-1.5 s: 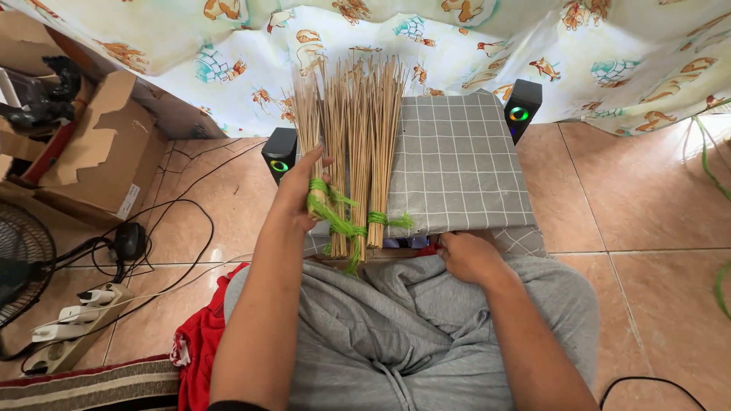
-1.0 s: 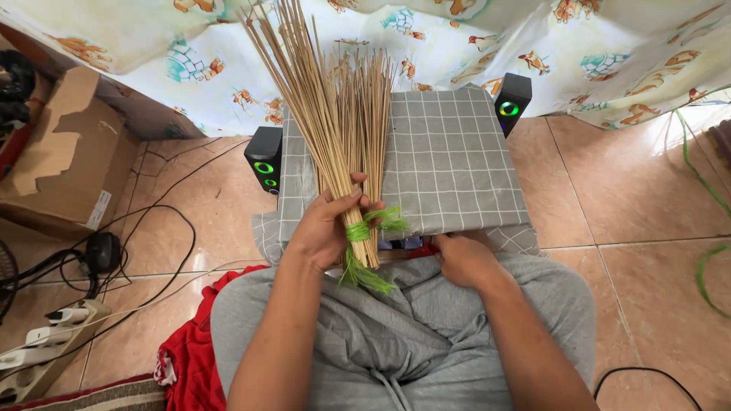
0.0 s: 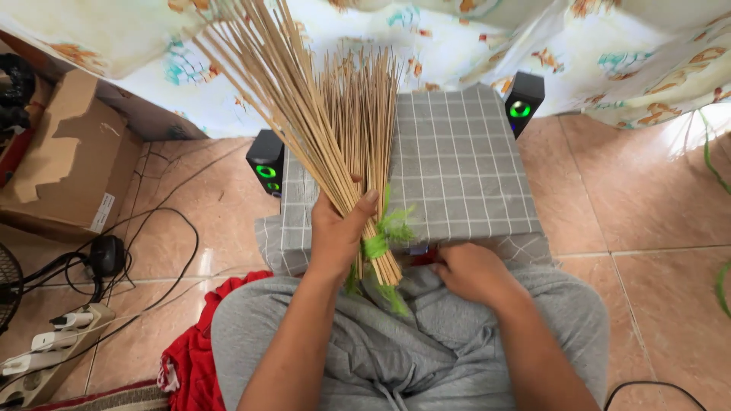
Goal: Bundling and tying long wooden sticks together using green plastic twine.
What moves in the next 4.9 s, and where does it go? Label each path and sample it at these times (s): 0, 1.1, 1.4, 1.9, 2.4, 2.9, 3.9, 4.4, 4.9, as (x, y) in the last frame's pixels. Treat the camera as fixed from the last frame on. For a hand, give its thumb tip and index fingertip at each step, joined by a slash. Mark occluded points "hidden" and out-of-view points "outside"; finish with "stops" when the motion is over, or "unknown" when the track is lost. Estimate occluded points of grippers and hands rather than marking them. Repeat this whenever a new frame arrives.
bundle of wooden sticks: (311, 143) (218, 144) (224, 145) (236, 140) (256, 145) (233, 146) (246, 156) stops
green plastic twine: (378, 247) (363, 213) (369, 226) (382, 233) (392, 238) (384, 230) (389, 228) (414, 245) (406, 256)
left hand: (373, 194)/(360, 179) (315, 155)/(326, 148) (327, 162)/(341, 157) (351, 170)/(362, 164) (374, 182)/(380, 170) (355, 174)/(358, 165) (352, 172)/(356, 158) (370, 182)/(386, 194) (361, 181)/(373, 197)
right hand: (440, 270)/(445, 268) (444, 265)/(433, 255) (446, 277)/(438, 246) (441, 239)/(434, 226) (414, 235)/(411, 235) (399, 238)/(394, 226) (474, 224)/(455, 196) (404, 242)/(410, 214) (393, 256)/(407, 241)

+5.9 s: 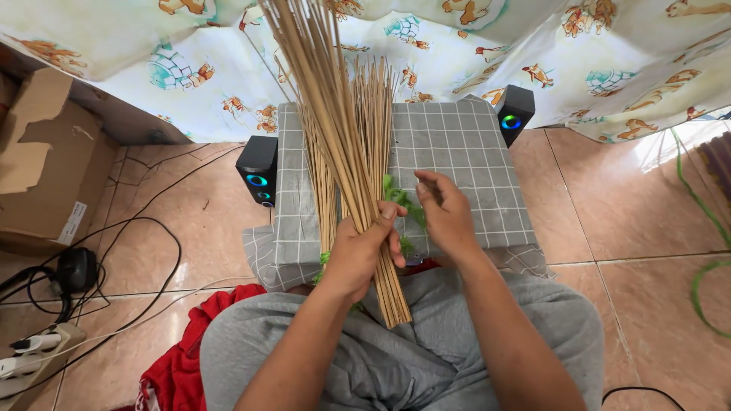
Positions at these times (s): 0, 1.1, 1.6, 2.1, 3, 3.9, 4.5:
bundle of wooden sticks: (343, 160) (345, 151) (412, 174) (422, 190) (423, 182) (412, 180) (410, 179)
bundle of wooden sticks: (323, 188) (323, 188) (323, 188) (323, 188) (323, 188) (340, 171) (340, 172)
green plastic twine: (400, 203) (402, 206) (486, 187) (496, 191) (432, 192) (424, 198) (472, 187)
green plastic twine: (324, 259) (324, 259) (324, 259) (324, 259) hidden (311, 281) hidden
left hand: (389, 207)/(403, 213) (384, 203)/(398, 215) (428, 233)/(436, 227) (437, 205)/(429, 207) (381, 220)/(349, 190) (372, 228)/(353, 193) (368, 217)/(334, 191)
right hand: (419, 186)/(416, 173) (410, 241)/(413, 230) (467, 193)/(472, 188) (485, 201)/(487, 193) (405, 224)/(429, 196) (410, 214)/(417, 198) (470, 199)/(478, 184)

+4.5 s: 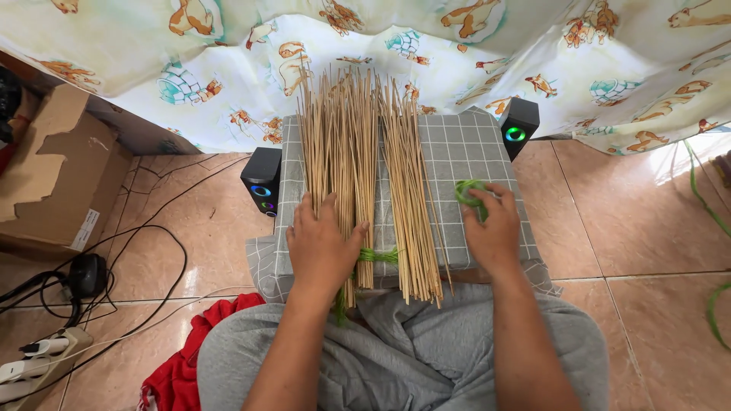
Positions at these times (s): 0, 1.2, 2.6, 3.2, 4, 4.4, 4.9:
bundle of wooden sticks: (319, 183) (311, 165) (250, 190) (240, 203) (245, 175) (219, 190) (234, 180)
green plastic twine: hidden (356, 283) (387, 228) (374, 209) (413, 241) (392, 216) (439, 223)
left hand: (365, 224)/(332, 198) (352, 209)/(351, 178) (344, 203)/(339, 200) (327, 196)/(328, 191) (370, 214)/(369, 205) (323, 196)/(322, 190) (369, 209)/(366, 200)
right hand: (469, 208)/(477, 193) (412, 248)/(405, 235) (441, 245)/(438, 243) (559, 228)/(551, 225) (413, 261)/(405, 246) (504, 222)/(496, 211) (483, 212)/(477, 188)

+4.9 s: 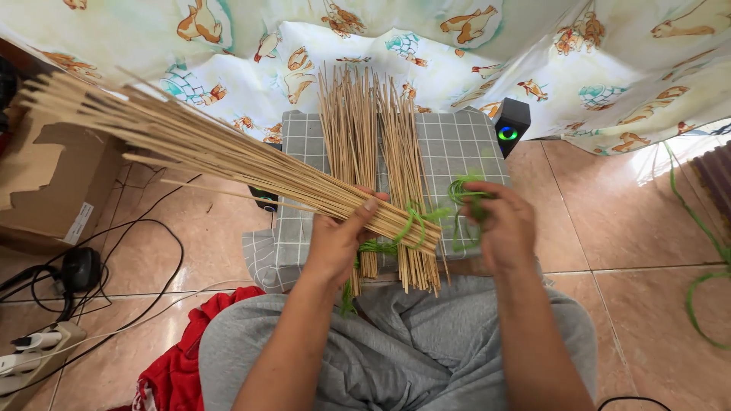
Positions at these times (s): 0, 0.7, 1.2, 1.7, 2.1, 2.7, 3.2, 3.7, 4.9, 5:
bundle of wooden sticks: (251, 166) (231, 163) (251, 169) (247, 166) (263, 175) (308, 175) (312, 146) (327, 143) (391, 157) (412, 166)
green plastic twine: (440, 215) (474, 230) (488, 180) (490, 193) (480, 190) stops
left hand: (373, 201)/(369, 193) (349, 192)/(348, 184) (348, 193)/(346, 188) (348, 192)/(345, 189) (349, 192)/(347, 188) (383, 211)/(385, 207) (402, 228)/(407, 225) (388, 214)/(389, 218) (406, 215)/(397, 203) (378, 207)/(362, 190)
right hand: (481, 205)/(475, 182) (456, 240)/(456, 232) (477, 180)/(485, 168) (516, 187)/(511, 175) (418, 273)/(422, 260) (473, 233)/(466, 210) (391, 266)/(406, 217) (389, 270)/(397, 217) (404, 279)/(406, 222) (415, 269)/(415, 226)

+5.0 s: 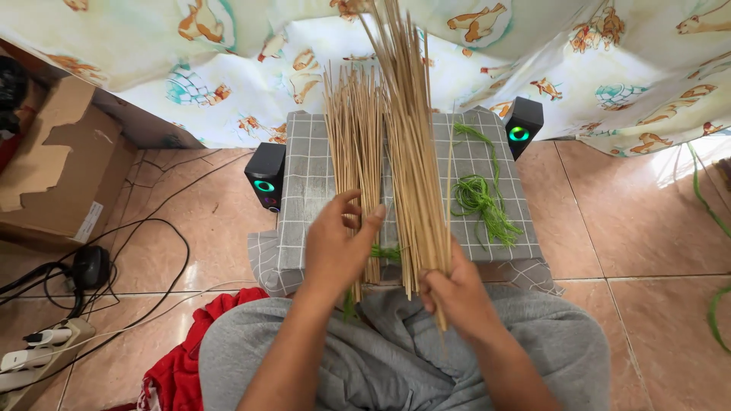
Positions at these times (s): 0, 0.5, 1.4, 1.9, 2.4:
bundle of wooden sticks: (418, 171) (413, 189) (417, 190) (412, 185) (412, 185)
bundle of wooden sticks: (347, 177) (347, 177) (343, 182) (311, 193) (258, 162)
left hand: (382, 212)/(366, 194) (377, 235)/(358, 212) (351, 217)/(338, 193) (338, 196)/(313, 190) (347, 202)/(349, 164)
right hand: (420, 276)/(421, 231) (411, 248)/(437, 206) (401, 242)/(405, 218) (404, 244)/(404, 221) (394, 271)/(382, 236)

